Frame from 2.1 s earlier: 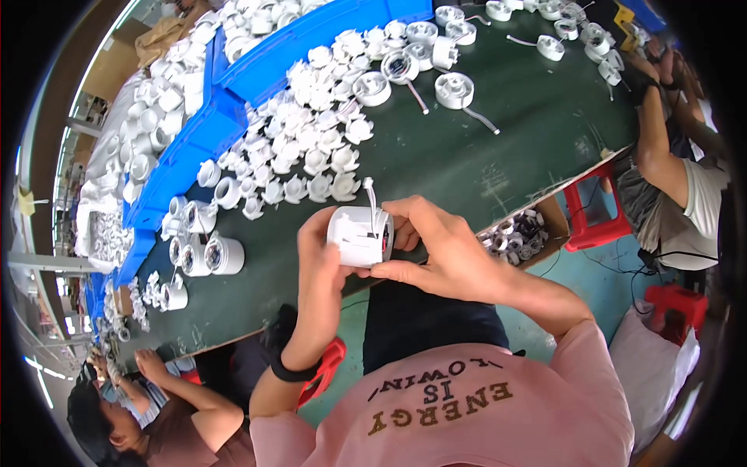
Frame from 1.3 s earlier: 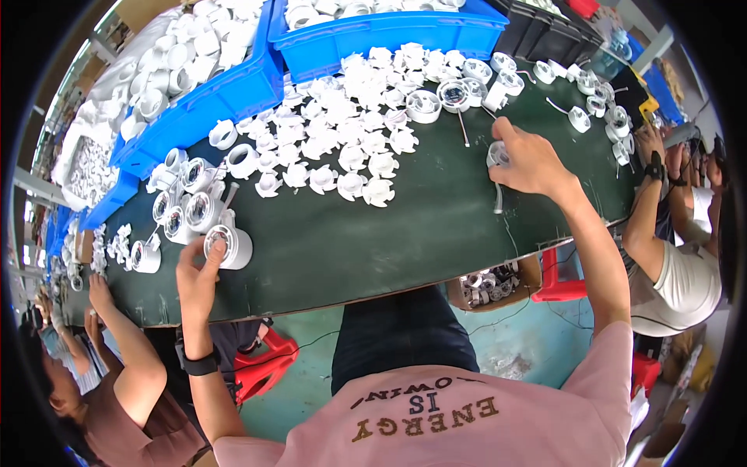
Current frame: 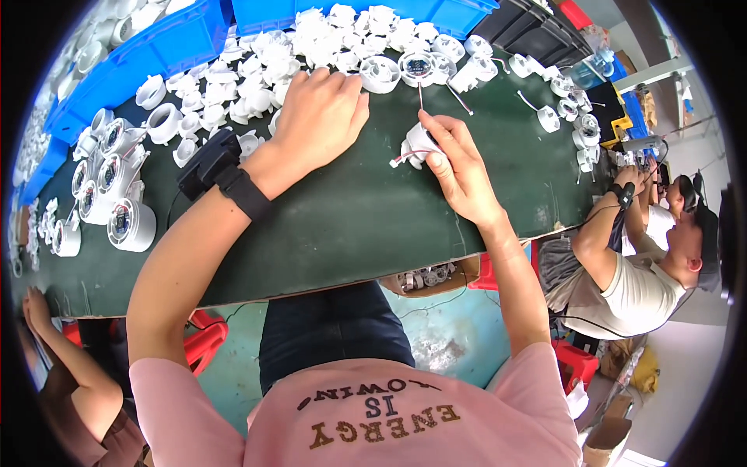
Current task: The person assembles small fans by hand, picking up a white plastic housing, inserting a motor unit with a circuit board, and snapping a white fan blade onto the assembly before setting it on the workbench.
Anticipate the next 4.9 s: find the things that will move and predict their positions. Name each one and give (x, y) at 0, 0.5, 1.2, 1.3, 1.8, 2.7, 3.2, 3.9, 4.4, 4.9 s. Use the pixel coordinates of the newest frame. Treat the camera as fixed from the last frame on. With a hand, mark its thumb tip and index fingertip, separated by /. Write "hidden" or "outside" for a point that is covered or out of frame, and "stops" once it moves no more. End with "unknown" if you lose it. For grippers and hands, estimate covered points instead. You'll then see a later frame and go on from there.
white motor unit with circuit board: (424, 141) (429, 134) (398, 142) (310, 187) (142, 284) (125, 298) (202, 312) (241, 308) (252, 310) (246, 168)
white fan blade: (412, 154) (416, 149) (391, 175) (365, 191) (207, 307) (198, 279) (256, 287) (270, 292) hidden hidden
white ring housing: (151, 91) (151, 91) (151, 91) (151, 91) (151, 91) (210, 274) (278, 275) (297, 289) (290, 300) (232, 173)
left hand: (362, 97)/(355, 89) (349, 87)/(349, 82) (347, 231)/(340, 165) (339, 234)/(301, 155) (159, 284)/(202, 235) (169, 270)/(183, 241) (219, 280)/(242, 250) (245, 299)/(252, 249) (256, 325)/(256, 257) (217, 118)/(268, 143)
right hand: (430, 153)/(423, 116) (439, 144)/(435, 110) (417, 150)/(404, 130) (358, 184)/(332, 177) (183, 106)/(170, 101) (198, 272)/(221, 245) (272, 300)/(271, 230) (285, 330)/(293, 248) (274, 337)/(281, 252) (282, 201)/(278, 115)

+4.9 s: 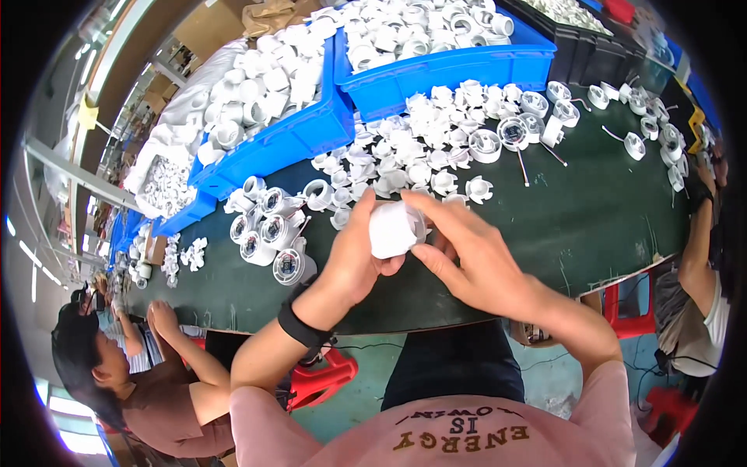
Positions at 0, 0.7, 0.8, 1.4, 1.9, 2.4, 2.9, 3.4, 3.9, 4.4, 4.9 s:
white motor unit with circuit board: (399, 229) (474, 157) (476, 164) (471, 181) (458, 287) (443, 327) (450, 295) (327, 268) (311, 262) stops
white motor unit with circuit board: (484, 145) (484, 145) (484, 145) (484, 145) (484, 145) (484, 145) (484, 145) (483, 140) (506, 160) (481, 172) (478, 175)
white ring housing: (385, 231) (459, 165) (459, 169) (460, 181) hidden hidden hidden hidden hidden hidden hidden
white outer housing with hinge tab: hidden hidden hidden (308, 72) (424, 284) (428, 327) (434, 291) hidden hidden hidden hidden
white fan blade: hidden hidden hidden hidden hidden hidden (479, 185) (479, 185) (479, 185) (473, 187) (422, 241)
left hand: (369, 192)/(409, 209) (331, 88)/(342, 90) (300, 72)/(293, 65) (317, 89)/(299, 63) (428, 290)/(405, 231) (434, 342)/(433, 293) (458, 319)/(429, 254) (325, 264)/(326, 250) (292, 257)/(282, 244) (376, 301)/(376, 285) (402, 300)/(399, 283)
right hand: (422, 251)/(415, 194) (489, 148)/(464, 156) (491, 150)/(460, 165) (483, 167)/(458, 161) (455, 320)/(460, 252) (442, 359)/(452, 303) (443, 326)/(462, 281) (494, 148)/(466, 121) (496, 153)/(505, 149) (486, 174)/(479, 147) (483, 183)/(473, 156)

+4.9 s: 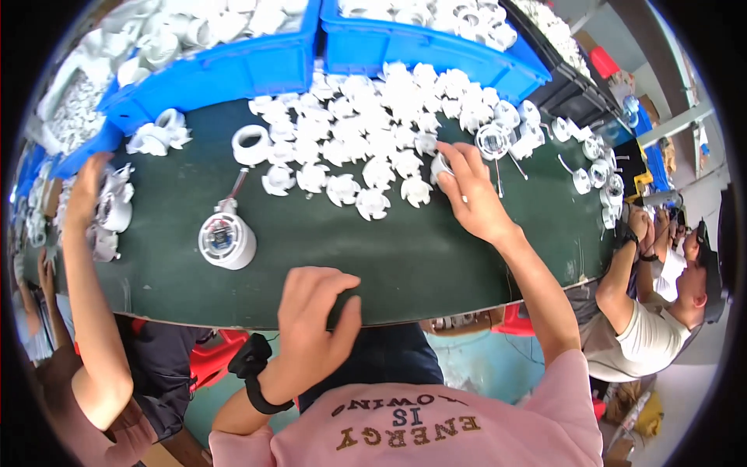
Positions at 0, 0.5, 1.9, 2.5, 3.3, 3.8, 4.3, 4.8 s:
white motor unit with circuit board: (444, 169) (274, 296) (363, 328) (414, 202) (462, 217) (463, 217) (460, 208) (478, 175)
white ring housing: (251, 145) (251, 145) (380, 311) (409, 265) (441, 213) (438, 215) (428, 195) (423, 155)
white outer housing with hinge tab: hidden hidden hidden hidden hidden (217, 43) (249, 16) (348, 86)
white fan blade: (377, 232) (301, 296) hidden hidden hidden hidden hidden hidden
left hand: (349, 300)/(352, 282) (318, 300)/(277, 237) (358, 322)/(361, 280) (416, 204)/(397, 172) (244, 0)/outside (247, 35)/(246, 20) (259, 25)/(249, 22) (346, 124)/(358, 56)
right hand: (448, 179)/(445, 148) (286, 225)/(269, 187) (393, 343)/(384, 258) (416, 249)/(443, 175) (428, 246)/(454, 183) (431, 250)/(449, 187) (435, 227)/(465, 167) (474, 197)/(481, 149)

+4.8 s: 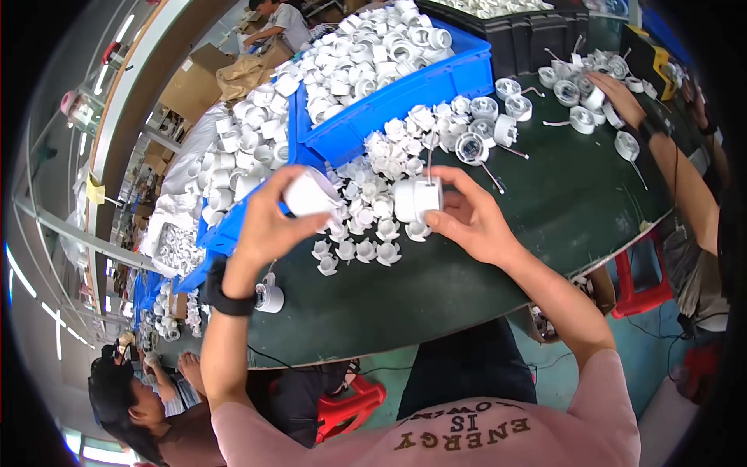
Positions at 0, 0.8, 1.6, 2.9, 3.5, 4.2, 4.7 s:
white motor unit with circuit board: (427, 200) (441, 337) (338, 294) hidden (278, 301) stops
white outer housing with hinge tab: (312, 196) (418, 334) hidden hidden hidden hidden hidden
white motor unit with circuit board: hidden hidden hidden (574, 65) (574, 65) (531, 88) (473, 163)
bunch of white wired motor units: (593, 89) (593, 89) (593, 89) (593, 89) (531, 139) (503, 150) (503, 150)
pile of white fan blades: (376, 193) (376, 193) (376, 193) (376, 193) (376, 193) (376, 192) (395, 185)
left hand: (323, 218)/(308, 174) (397, 294)/(426, 304) (340, 289)/(336, 275) (362, 320)/(345, 303) (366, 323)/(349, 305) (380, 257)/(363, 223) (426, 222)/(413, 191)
right hand: (428, 219)/(426, 176) (446, 376)/(441, 306) (488, 292)/(486, 252) (585, 66)/(584, 64) (550, 88)/(550, 86) (524, 108)/(517, 81) (470, 174)/(454, 147)

